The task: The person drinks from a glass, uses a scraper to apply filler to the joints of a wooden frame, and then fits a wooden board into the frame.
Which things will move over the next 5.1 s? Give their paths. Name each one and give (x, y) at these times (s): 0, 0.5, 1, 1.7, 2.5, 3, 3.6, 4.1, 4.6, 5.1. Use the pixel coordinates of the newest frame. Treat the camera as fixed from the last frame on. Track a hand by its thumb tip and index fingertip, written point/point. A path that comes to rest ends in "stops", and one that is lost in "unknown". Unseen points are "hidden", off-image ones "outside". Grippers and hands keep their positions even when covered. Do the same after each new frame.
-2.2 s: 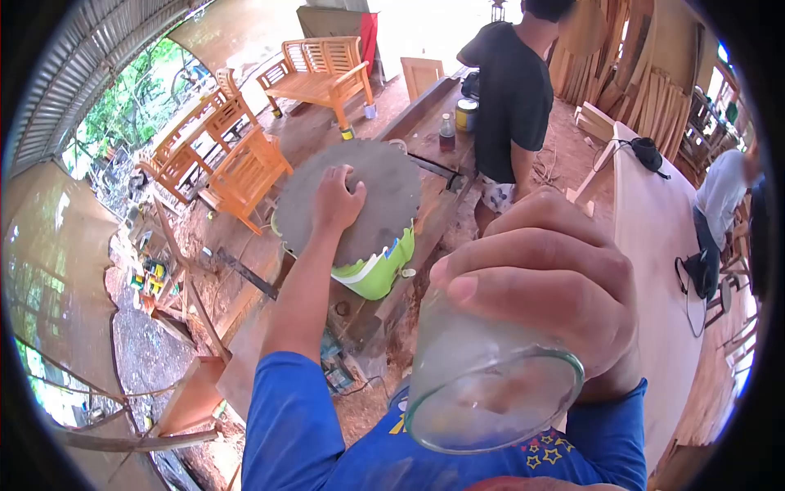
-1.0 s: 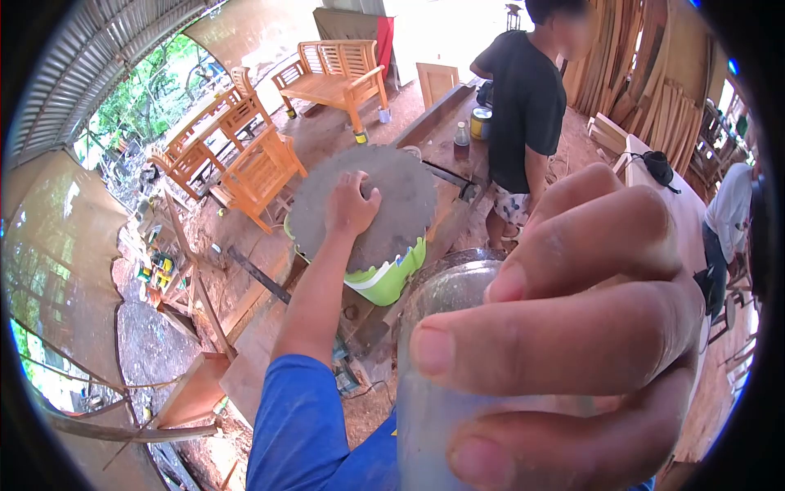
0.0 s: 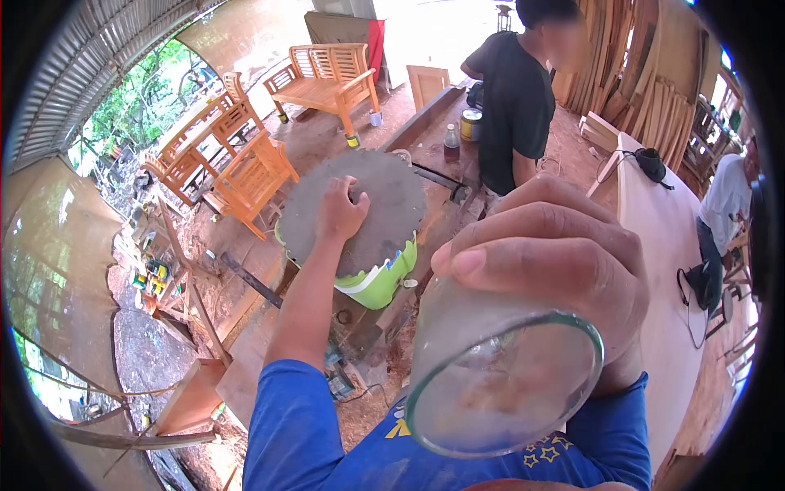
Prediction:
clear drinking glass: (500, 354) (511, 315) (548, 330) (657, 408) hidden hidden hidden hidden (593, 423) (526, 362)
left hand: (362, 196)/(353, 182) (362, 196)/(353, 182) (363, 195)/(355, 182) (358, 197)/(355, 183) (356, 196)/(352, 182) (355, 192)/(348, 178) (371, 199)/(362, 189) (357, 195)/(350, 181) (397, 244)/(398, 226) (433, 344)/(434, 338)
right hand: (459, 358)/(473, 274) (482, 339)/(501, 247) (539, 356)/(559, 268) (641, 408)/(681, 356) unknown

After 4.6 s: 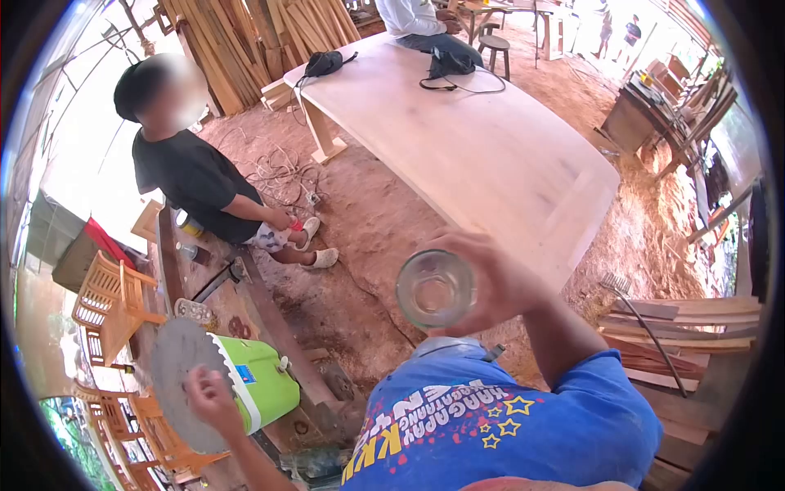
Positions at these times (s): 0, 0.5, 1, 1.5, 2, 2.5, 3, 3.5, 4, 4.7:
clear drinking glass: (435, 290) (370, 308) (310, 336) (304, 360) (296, 364) stops
left hand: (215, 376)/(203, 366) (327, 379)/(323, 376) (293, 363)/(275, 369) (282, 357)/(282, 365) (276, 362)/(275, 365) (283, 363)/(279, 369) (291, 362)/(268, 365) (299, 368)/(274, 368) (306, 370)/(278, 369) (308, 370)/(275, 369)
right hand: (438, 328)/(421, 256) (383, 328)/(368, 285) (322, 338)/(305, 327) (307, 361)/(293, 353) (304, 363)/(289, 358) stops

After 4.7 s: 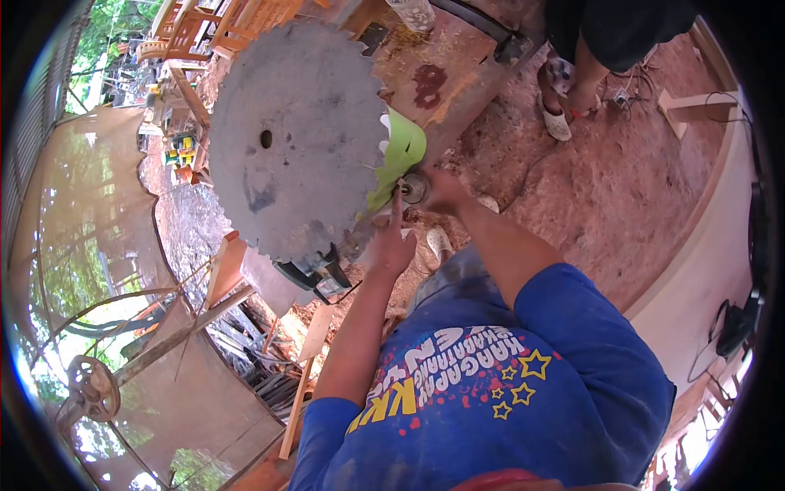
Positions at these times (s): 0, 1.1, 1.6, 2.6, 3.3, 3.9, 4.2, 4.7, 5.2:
clear drinking glass: (413, 188) (411, 187) (414, 187) (415, 186) (414, 188) (469, 229) (432, 311) (229, 461) (179, 478)
left hand: (411, 235)/(395, 190) (412, 237)/(393, 192) (413, 237)/(393, 193) (417, 238)/(392, 195) (430, 246)/(428, 220) (292, 293)/(290, 267) (257, 191)/(253, 165) (275, 183)/(268, 158) (262, 193)/(257, 167)
right hand: (419, 202)/(416, 174) (419, 211)/(416, 173) (419, 207)/(415, 171) (413, 209)/(409, 169) (416, 207)/(411, 173) (460, 252)/(469, 211) (417, 328)/(431, 288) (252, 455)/(187, 446) (180, 467)/(153, 463)

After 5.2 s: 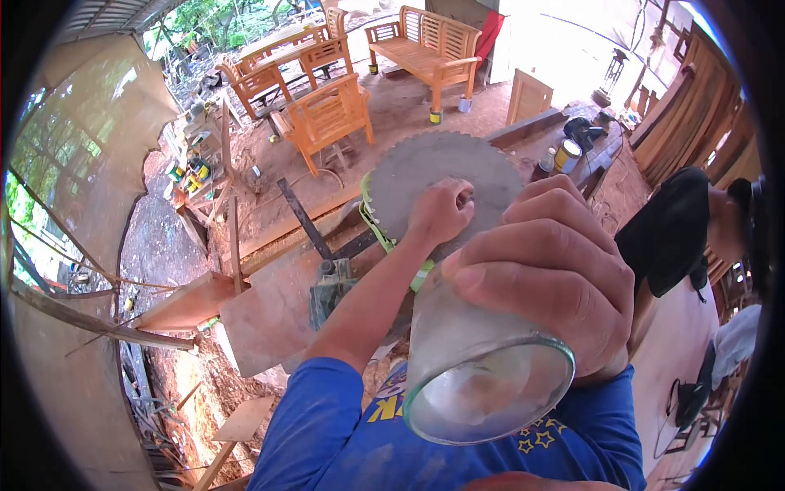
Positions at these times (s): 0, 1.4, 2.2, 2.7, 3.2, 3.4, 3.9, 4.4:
clear drinking glass: (481, 356) (542, 351) (570, 330) (571, 351) (575, 349) (555, 346) (563, 350) (594, 351)
right hand: (454, 346)/(474, 274) (518, 343)/(548, 332) (551, 365)/(591, 354) (549, 380)/(600, 371) (540, 334)/(592, 262) (520, 355)/(562, 267) (526, 340)/(567, 277) (579, 343)/(616, 328)

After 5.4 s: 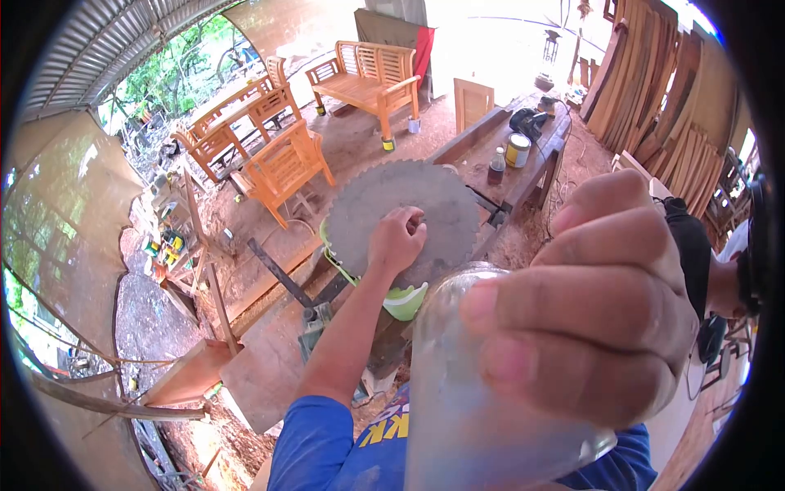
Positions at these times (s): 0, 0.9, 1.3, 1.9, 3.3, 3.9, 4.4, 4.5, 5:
clear drinking glass: (485, 393) (496, 328) (479, 350) (458, 382) (569, 251) (482, 250) (452, 235) stops
left hand: (420, 226)/(419, 214) (420, 227)/(418, 216) (420, 226)/(419, 215) (421, 226)/(420, 215) (421, 227)/(418, 215) (419, 224)/(416, 209) (419, 222)/(414, 203) (420, 221)/(414, 200) (414, 218)/(399, 191)
right hand: (457, 382)/(492, 362) (451, 379)/(484, 249) (451, 323)/(462, 292) (442, 382)/(453, 385) (548, 240)/(569, 154) (478, 256)/(485, 238) (445, 246)/(455, 224) (456, 250)/(468, 223) (486, 396)/(488, 401)

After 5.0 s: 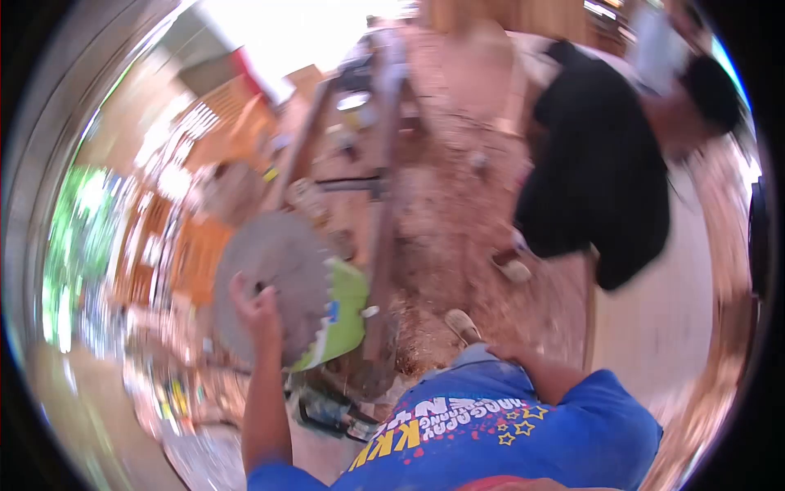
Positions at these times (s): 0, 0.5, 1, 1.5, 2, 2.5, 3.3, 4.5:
left hand: (266, 290)/(240, 273) (254, 270)/(227, 256) (311, 289)/(248, 271) (311, 397)/(232, 377) (516, 384)/(503, 360) (500, 429)/(492, 423) (605, 403)/(591, 372) (670, 460)/(683, 447)
right hand: (484, 350)/(491, 349) (522, 413)/(524, 411) (546, 438)/(548, 441) (556, 438)/(561, 437) (558, 454)/(560, 454) (550, 464)/(545, 470) (573, 468)/(573, 468) (631, 442)/(631, 430)

